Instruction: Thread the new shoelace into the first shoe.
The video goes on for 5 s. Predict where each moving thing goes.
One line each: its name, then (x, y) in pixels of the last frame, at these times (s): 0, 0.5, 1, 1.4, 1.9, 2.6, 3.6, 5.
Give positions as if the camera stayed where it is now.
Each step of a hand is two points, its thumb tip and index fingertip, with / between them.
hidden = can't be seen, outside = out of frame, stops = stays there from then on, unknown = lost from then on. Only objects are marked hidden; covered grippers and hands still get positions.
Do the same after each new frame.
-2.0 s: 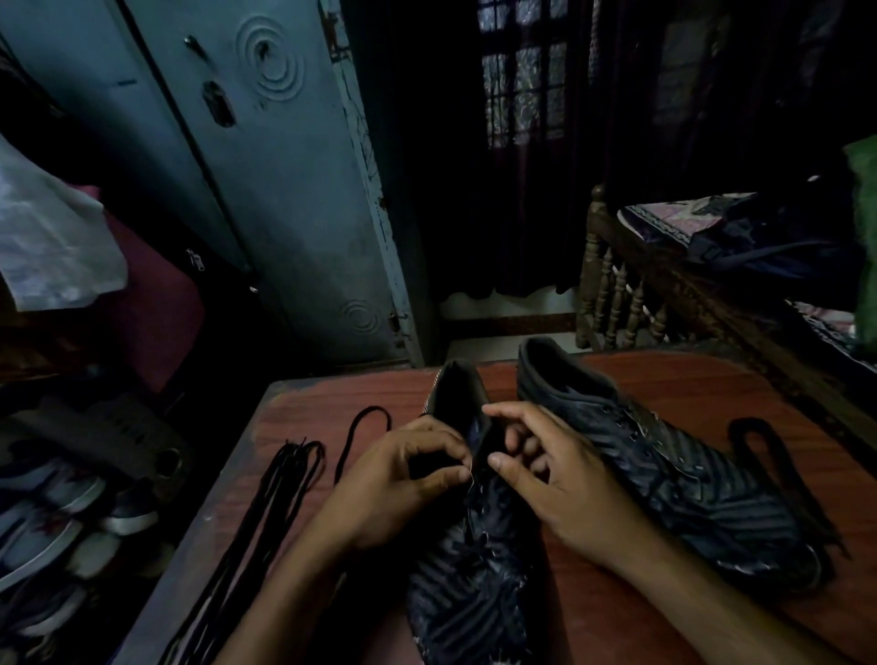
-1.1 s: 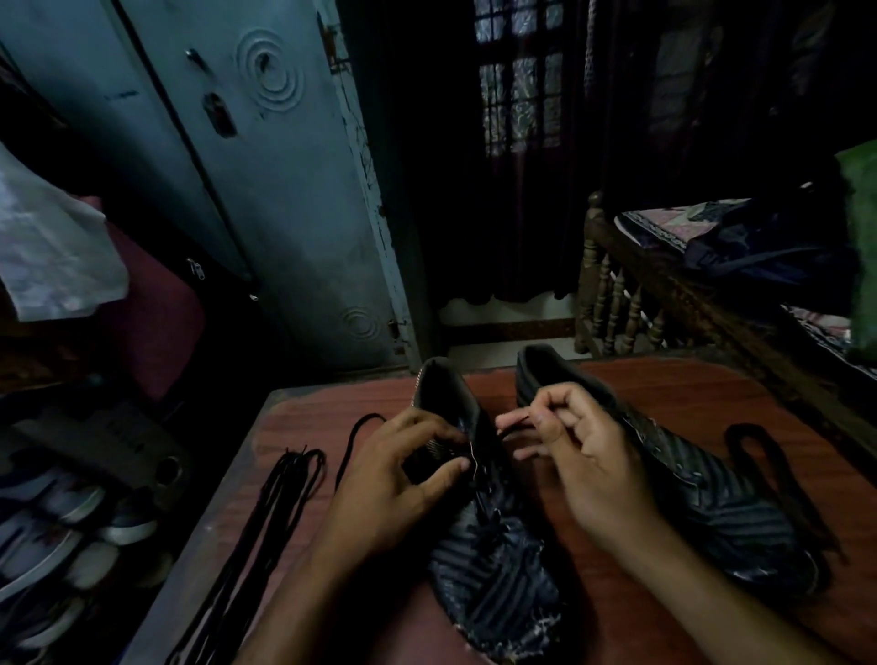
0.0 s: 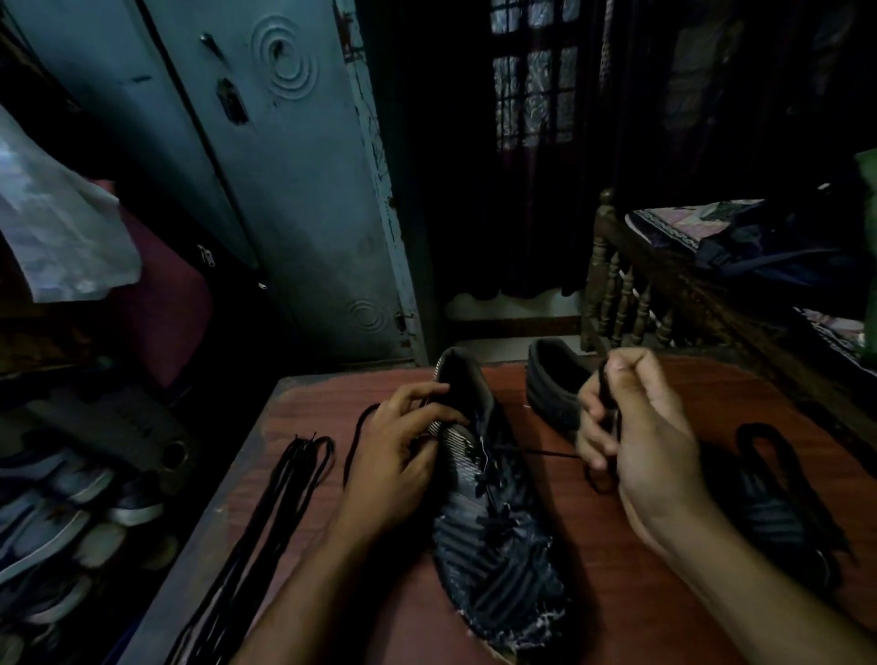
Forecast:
worn dark striped shoe: (489, 507) (499, 506) (494, 507) (495, 507) (500, 511) (486, 505) (536, 539) (518, 526)
black shoelace: (562, 455) (537, 449) (541, 464) (537, 450) (496, 449) (438, 425) (452, 458) (496, 442)
left hand: (424, 442)/(462, 420) (445, 447)/(449, 438) (469, 450)/(469, 464) (484, 457)/(479, 468) (494, 456)/(489, 447) (445, 434)/(458, 408) (394, 507)/(405, 508) (500, 437)/(494, 443)
right hand: (616, 356)/(602, 381) (547, 401)/(546, 415) (552, 402)/(545, 421) (543, 414)/(541, 426) (509, 452)/(506, 441) (510, 453)/(517, 454) (563, 400)/(549, 415) (510, 445)/(507, 436)

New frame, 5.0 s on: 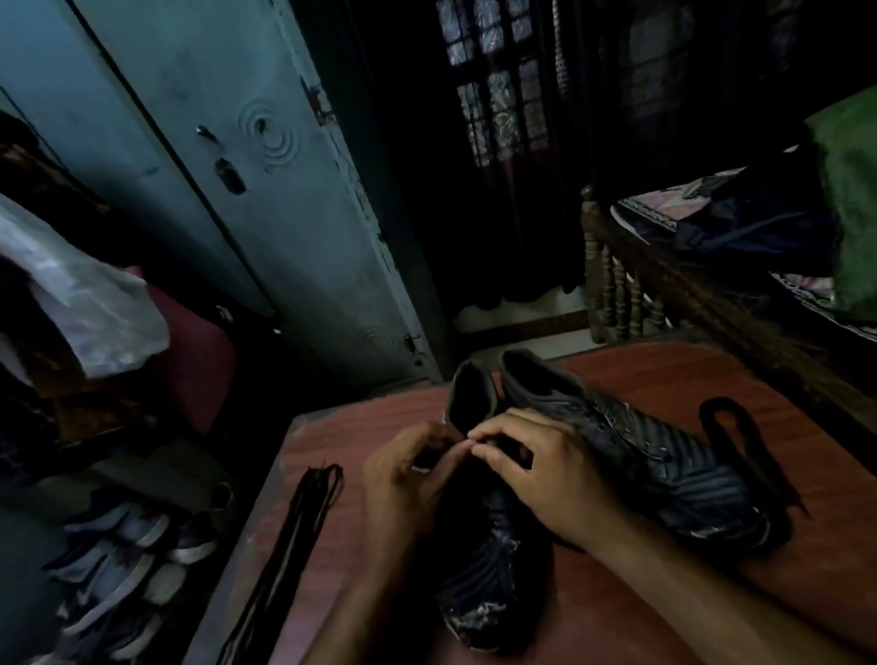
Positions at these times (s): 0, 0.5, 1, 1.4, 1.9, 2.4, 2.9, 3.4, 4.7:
worn dark striped shoe: (486, 514) (479, 512) (500, 517) (504, 513) (495, 499) (476, 477) (456, 433) (461, 431) (466, 489)
black shoelace: (463, 444) (469, 463) (470, 461) (469, 458) (463, 442) (459, 450) (452, 477) (443, 484) (446, 447)
left hand: (467, 440)/(462, 445) (456, 459)/(468, 421) (466, 459)/(461, 439) (463, 468)/(458, 451) (450, 449)/(448, 448) (447, 447)/(452, 444) (458, 501)/(446, 492) (444, 502)/(446, 497) (448, 456)/(447, 431)
right hand: (474, 446)/(471, 438) (486, 444)/(480, 441) (480, 455)/(479, 457) (480, 458)/(472, 460) (476, 456)/(474, 431) (470, 478)/(457, 446) (460, 468)/(451, 451) (462, 477)/(450, 460) (479, 459)/(474, 424)

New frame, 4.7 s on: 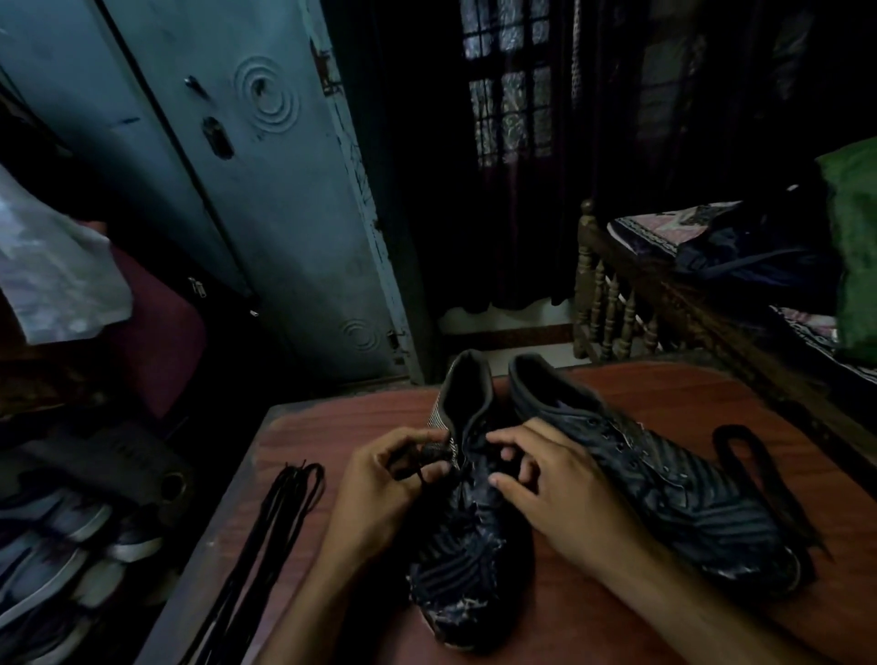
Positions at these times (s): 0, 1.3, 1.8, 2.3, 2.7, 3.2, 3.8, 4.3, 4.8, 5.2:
worn dark striped shoe: (469, 507) (451, 509) (443, 515) (444, 514) (445, 518) (475, 547) (473, 521) (473, 521) (467, 518) (482, 541)
black shoelace: (449, 459) (389, 510) (380, 488) (485, 492) (601, 484) (435, 468) (486, 472) (441, 484) (524, 471) (523, 473)
left hand: (450, 469)/(452, 441) (307, 563)/(355, 564) (296, 508)/(299, 509) (419, 453)/(390, 504) (584, 306)/(559, 383) (479, 391)/(552, 287) (481, 480)/(504, 433) (403, 516)/(435, 457) (440, 455)/(463, 435) (463, 476)/(474, 451)
right hand: (487, 476)/(483, 437) (484, 480)/(488, 473) (450, 525)/(461, 455) (454, 528)/(463, 471) (456, 533)/(460, 480) (455, 528)/(458, 433) (526, 445)/(489, 431) (508, 442)/(496, 433) (503, 449)/(505, 443) (498, 456)/(502, 452)

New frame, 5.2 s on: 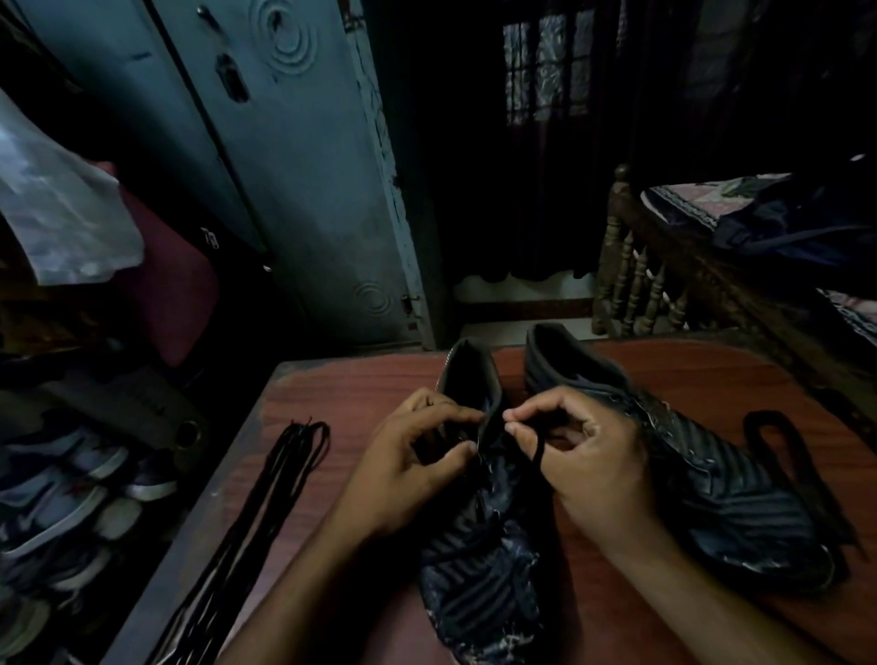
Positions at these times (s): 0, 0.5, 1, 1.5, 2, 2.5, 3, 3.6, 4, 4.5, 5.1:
worn dark striped shoe: (488, 510) (492, 505) (498, 506) (500, 506) (495, 503) (495, 503) (501, 507) (512, 513) (510, 501) (500, 506) (491, 507)
black shoelace: (537, 446) (534, 460) (538, 456) (540, 455) (538, 464) (539, 459) (537, 458) (468, 428) (433, 416) (418, 418) (421, 400)
left hand: (473, 444)/(485, 419) (481, 433)/(480, 433) (484, 435)/(487, 421) (484, 429)/(489, 428) (484, 436)/(483, 431) (488, 437)/(496, 422) (489, 439)/(498, 428) (447, 397)/(452, 414) (356, 366)/(350, 376) (417, 400)/(415, 407) (394, 378)/(396, 390)
right hand: (510, 426)/(516, 423) (499, 439)/(506, 430) (503, 435)/(510, 428) (502, 440)/(515, 418) (499, 446)/(514, 420) (501, 446)/(509, 420) (503, 443)/(512, 418) (490, 456)/(497, 422) (489, 476)/(488, 419) (481, 474)/(477, 438) (492, 443)/(501, 459)

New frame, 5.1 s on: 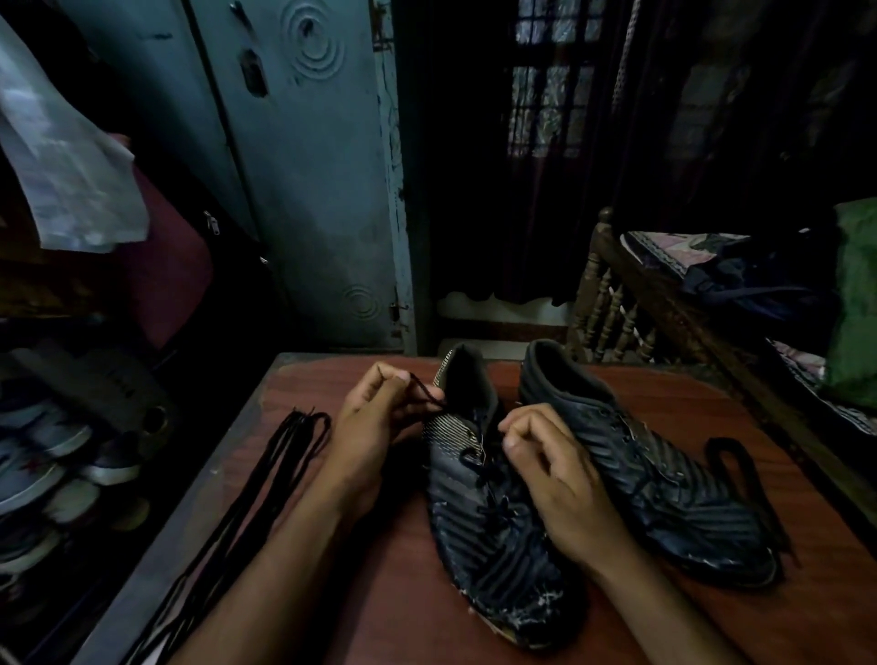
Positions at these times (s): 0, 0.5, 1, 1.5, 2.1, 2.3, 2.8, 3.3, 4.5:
worn dark striped shoe: (488, 500) (489, 505) (488, 509) (491, 513) (491, 540) (490, 541) (479, 536) (465, 536) (472, 530)
black shoelace: (432, 398) (473, 446) (500, 443) (501, 445) (487, 471) (485, 477) (479, 476) (476, 461) (455, 432)
left hand: (408, 375)/(410, 385) (433, 390)/(448, 385) (458, 412)/(468, 411) (463, 412)/(476, 413) (458, 467)/(470, 454) (459, 459)/(474, 456) (466, 460)/(468, 465) (446, 434)/(463, 452) (442, 400)/(442, 405)
right hand: (501, 438)/(506, 454) (504, 433)/(505, 434) (512, 452)/(509, 445) (506, 448)/(509, 447) (498, 466)/(498, 464) (496, 471)/(507, 473) (495, 477)/(494, 475) (490, 469)/(483, 454) (491, 472)/(471, 431)

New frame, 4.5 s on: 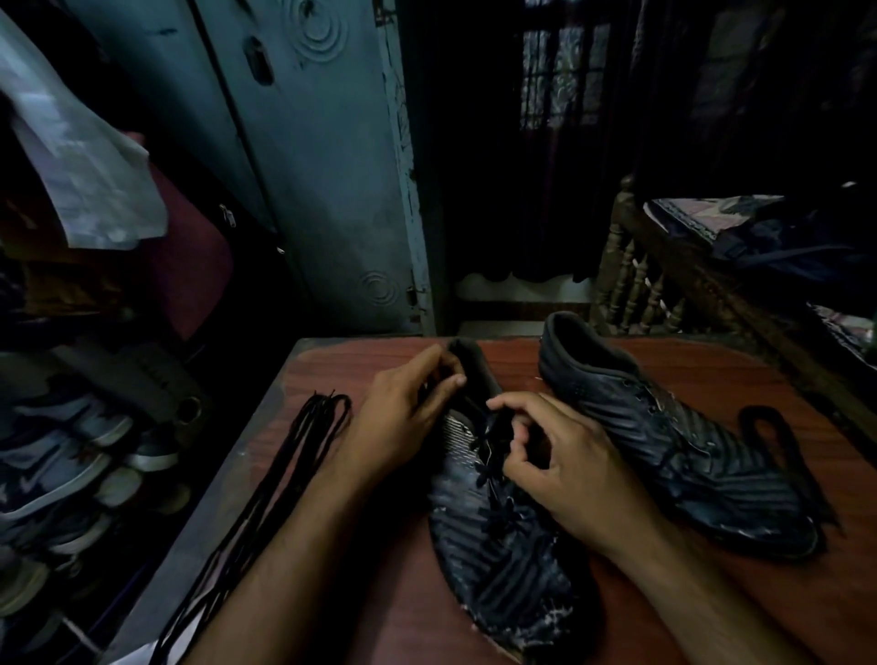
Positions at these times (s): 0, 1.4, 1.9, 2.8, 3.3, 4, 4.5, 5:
worn dark striped shoe: (493, 505) (503, 483) stops
black shoelace: (473, 409) (476, 433) (460, 438) (500, 425) (508, 435) (524, 412) (527, 403) (486, 428)
left hand: (458, 376)/(458, 382) (467, 429)/(487, 427) (472, 447)/(464, 471) (488, 392)/(463, 463) (474, 429)/(476, 464) (453, 437)/(482, 426) (482, 434)/(479, 427) (426, 406)/(434, 387)
right hand: (510, 446)/(488, 406) (511, 429)/(501, 449) (498, 452)/(506, 461) (521, 412)/(527, 447) (559, 381)/(548, 379) (583, 378)/(592, 410) (594, 380)/(592, 408) (551, 426)/(561, 448)

